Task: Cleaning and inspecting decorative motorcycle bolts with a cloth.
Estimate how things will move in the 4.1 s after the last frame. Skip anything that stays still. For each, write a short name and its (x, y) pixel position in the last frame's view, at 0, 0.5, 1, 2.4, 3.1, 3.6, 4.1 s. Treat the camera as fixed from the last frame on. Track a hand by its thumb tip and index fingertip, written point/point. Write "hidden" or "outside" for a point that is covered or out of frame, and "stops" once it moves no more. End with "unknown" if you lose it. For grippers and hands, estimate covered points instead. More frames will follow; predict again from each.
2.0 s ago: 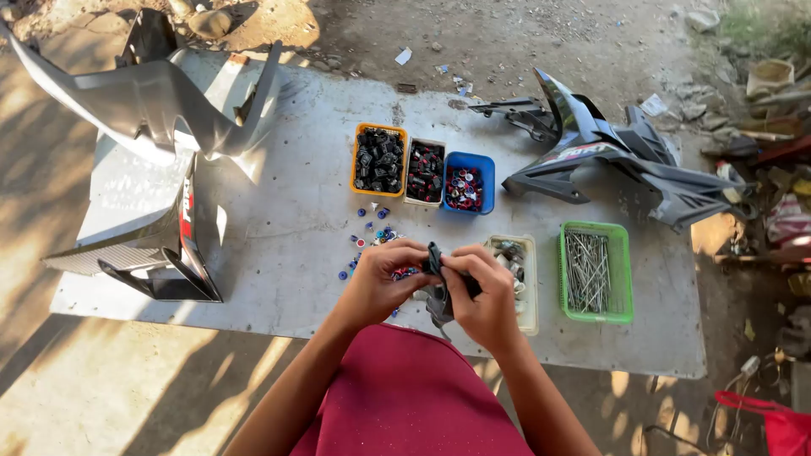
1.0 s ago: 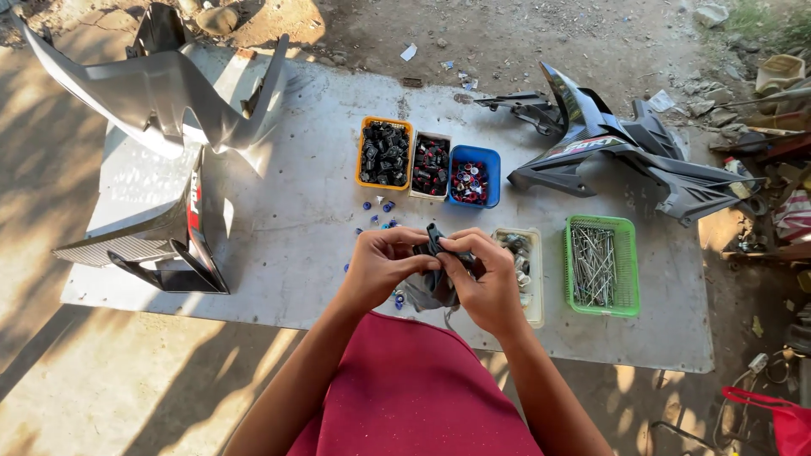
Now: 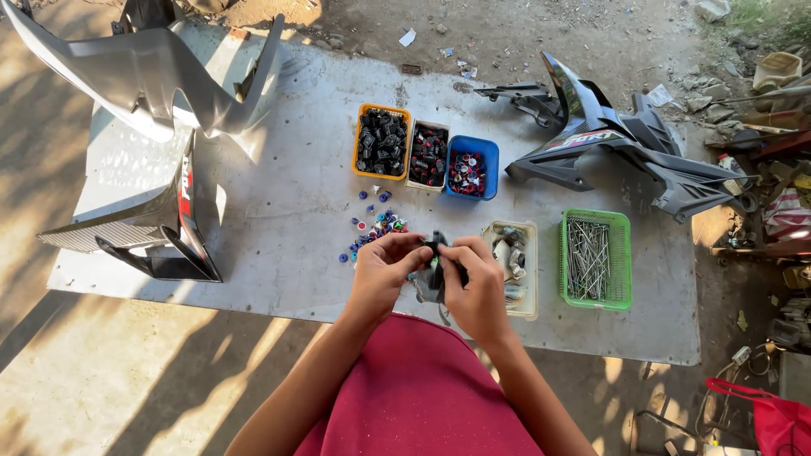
grey-blue cloth: (431, 279) (430, 287) (428, 297) (425, 271) (426, 241) (414, 236) (407, 251)
black plastic switch: (428, 250) (428, 252) (422, 235) (423, 244) (358, 123) hidden hidden
left hand: (433, 251)/(424, 237) (432, 257)/(427, 244) (420, 244)/(416, 225) (421, 250)/(417, 243) (364, 131)/(360, 125) unknown
right hand: (443, 252)/(436, 249) (442, 257)/(436, 252) (432, 271)/(426, 269) (431, 256)/(432, 255) (444, 237)/(442, 234) (421, 235)/(419, 232) (410, 259)/(406, 247)

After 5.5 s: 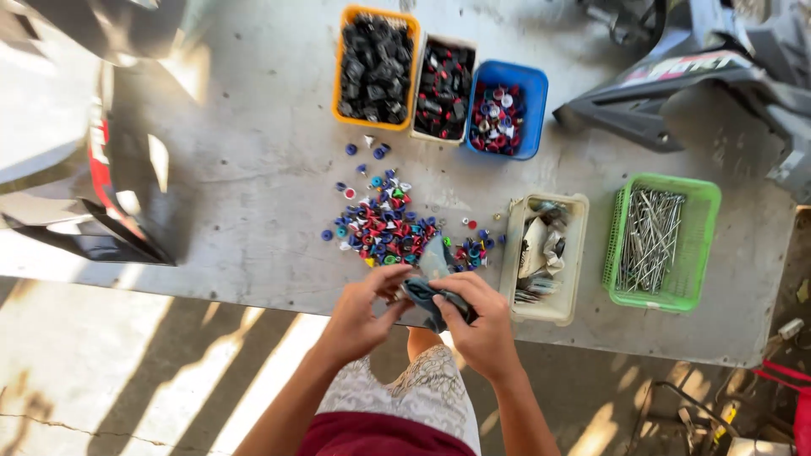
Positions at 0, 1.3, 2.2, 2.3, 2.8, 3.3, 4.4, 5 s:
grey-blue cloth: (436, 286) outside outside outside outside outside outside (439, 343)
white decorative bolt: (400, 290) (428, 444) (456, 421) (455, 439) outside outside outside hidden
left hand: (409, 305)/(411, 267) (438, 455)/(428, 433) (451, 436)/(448, 422) (452, 453)/(453, 444) outside outside outside (431, 219)/(428, 221)
right hand: (440, 305)/(434, 287) outside outside outside outside (529, 443)/(516, 448) outside (515, 324)/(501, 315)

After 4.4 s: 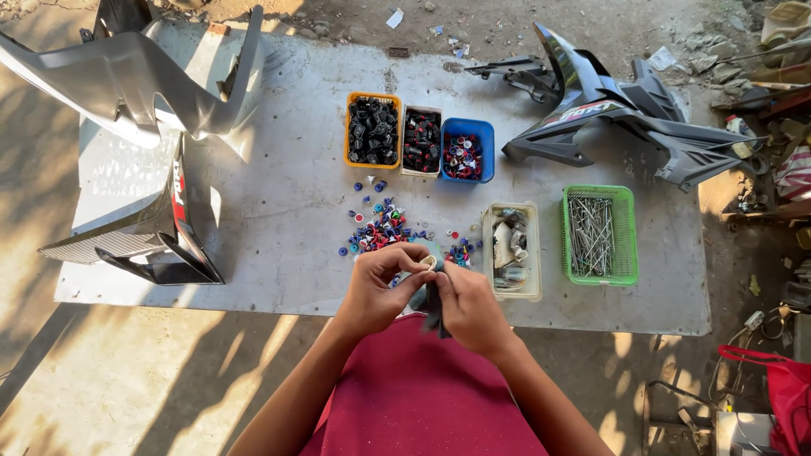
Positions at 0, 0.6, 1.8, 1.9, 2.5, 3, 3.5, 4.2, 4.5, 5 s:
grey-blue cloth: (432, 304) (425, 271) (410, 237) (409, 230) (383, 269) (353, 299) (423, 286) (443, 262) (451, 278) (444, 284)
blue decorative bolt: hidden hidden hidden (394, 211) (376, 228) (399, 232) (428, 236) (439, 234) (452, 235) (420, 219)
left hand: (436, 275)/(431, 275) (414, 207)/(412, 211) (388, 205)/(385, 196) (396, 217)/(395, 205) (374, 240)/(376, 223) (377, 238)/(380, 234) (420, 238)/(424, 232) (432, 239)/(436, 233) (450, 241)/(451, 237) (432, 229)/(425, 214)
right hand: (442, 270)/(438, 290) (474, 251)/(465, 250) (418, 220)/(418, 212) (412, 218)/(412, 208) (389, 235)/(382, 248) (389, 247)/(385, 266) (448, 227)/(434, 265) (445, 245)/(442, 245) (463, 243)/(450, 239) (474, 251)/(465, 245)

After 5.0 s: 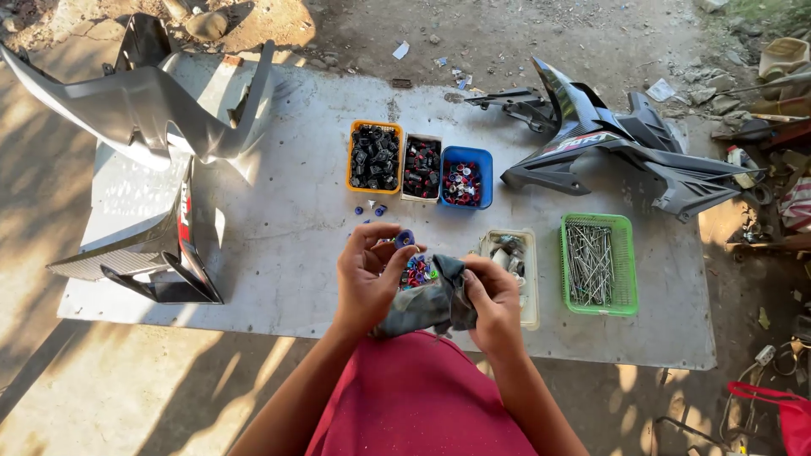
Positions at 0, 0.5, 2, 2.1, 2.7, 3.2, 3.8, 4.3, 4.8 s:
grey-blue cloth: (428, 304) (457, 284) (437, 296) (430, 289) (427, 307) (429, 299) (437, 299) (433, 292) (451, 266)
blue decorative bolt: (404, 238) (446, 259) (408, 227) (413, 225) hidden hidden hidden hidden hidden
left hand: (416, 248)/(409, 233) (446, 271)/(452, 239) (410, 236)/(411, 230) (413, 227)/(412, 224) (436, 247)/(438, 241) (427, 266)/(427, 263) (431, 260)/(432, 259) (434, 260)/(434, 256) (438, 269)/(440, 259)
right hand: (460, 272)/(450, 265) (456, 273)/(449, 272) (462, 269)/(451, 269) (456, 270)/(449, 267) (451, 304)/(448, 295) (456, 289)/(451, 283) (459, 293)/(453, 288) (462, 284)/(453, 281) (444, 261)/(443, 257)

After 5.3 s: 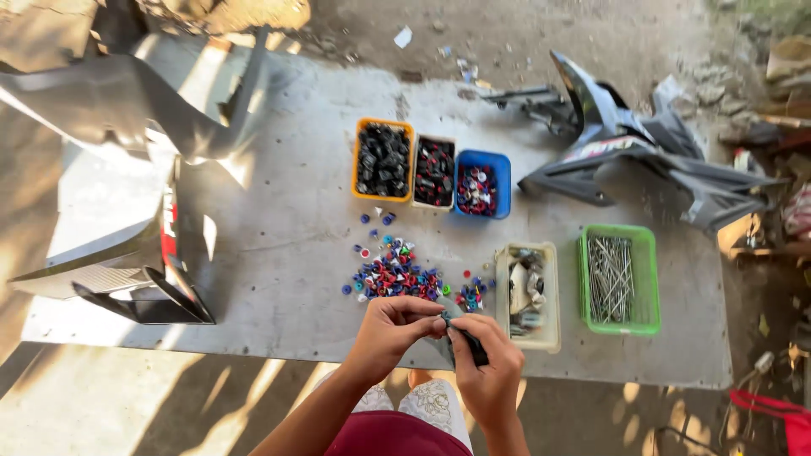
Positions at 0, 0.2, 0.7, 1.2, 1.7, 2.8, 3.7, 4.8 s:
grey-blue cloth: (461, 342) (431, 377) (452, 419) (485, 413) (488, 394) (479, 371) (439, 318) (478, 267)
small silver washer: (444, 315) (425, 342) (459, 368) (488, 366) (501, 375) (481, 341) (441, 210) hidden
left hand: (438, 325)/(443, 313) (419, 355)/(428, 335) (452, 370)/(462, 358) (483, 372)/(490, 360) (490, 378)/(502, 371) (478, 350)/(484, 339) (440, 214)/(440, 211) (468, 293)/(472, 288)
right hand: (452, 336)/(454, 326) (438, 362)/(435, 348) (474, 394)/(467, 381) (493, 379)/(494, 367) (489, 361)/(493, 339) (494, 331)/(487, 322) (478, 296)/(478, 296) (478, 284)/(481, 277)

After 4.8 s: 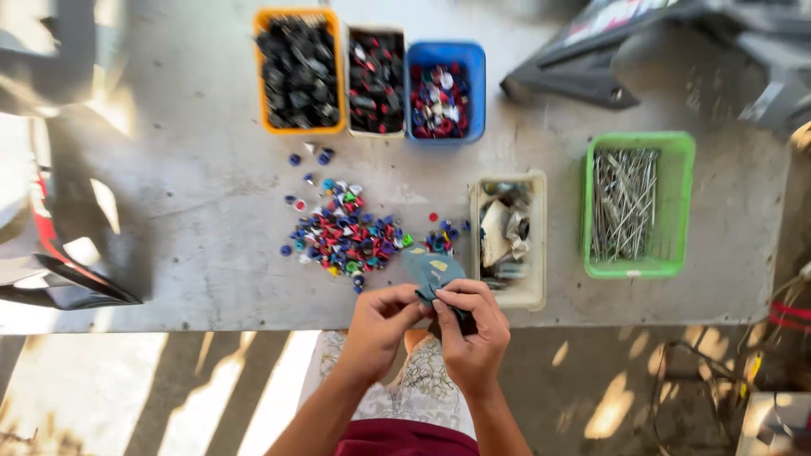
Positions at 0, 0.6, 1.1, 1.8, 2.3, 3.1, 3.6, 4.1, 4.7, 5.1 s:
grey-blue cloth: (437, 279) outside outside outside outside (392, 358) (417, 293) (407, 279) (394, 317) (378, 418)
small gold nut: hidden (365, 431) (345, 444) outside hidden hidden hidden hidden hidden hidden
dark blue decorative bolt: hidden hidden hidden hidden hidden hidden hidden hidden (413, 346) (372, 388)
left hand: (427, 308)/(433, 299) (365, 413)/(379, 412) (361, 433)/(383, 442) (311, 424)/(329, 425) (339, 424)/(347, 403) (397, 326)/(388, 324) (430, 155)/(425, 154) (440, 231)/(442, 215) (402, 349)/(406, 345) (362, 406)/(367, 391)
right hand: (436, 305)/(439, 296) (384, 446)/(379, 453) outside (387, 436)/(382, 446) (357, 428)/(349, 415) (397, 323)/(389, 318) (452, 271)/(444, 267) (450, 274)/(455, 262) (417, 353)/(416, 345) (379, 406)/(376, 386)

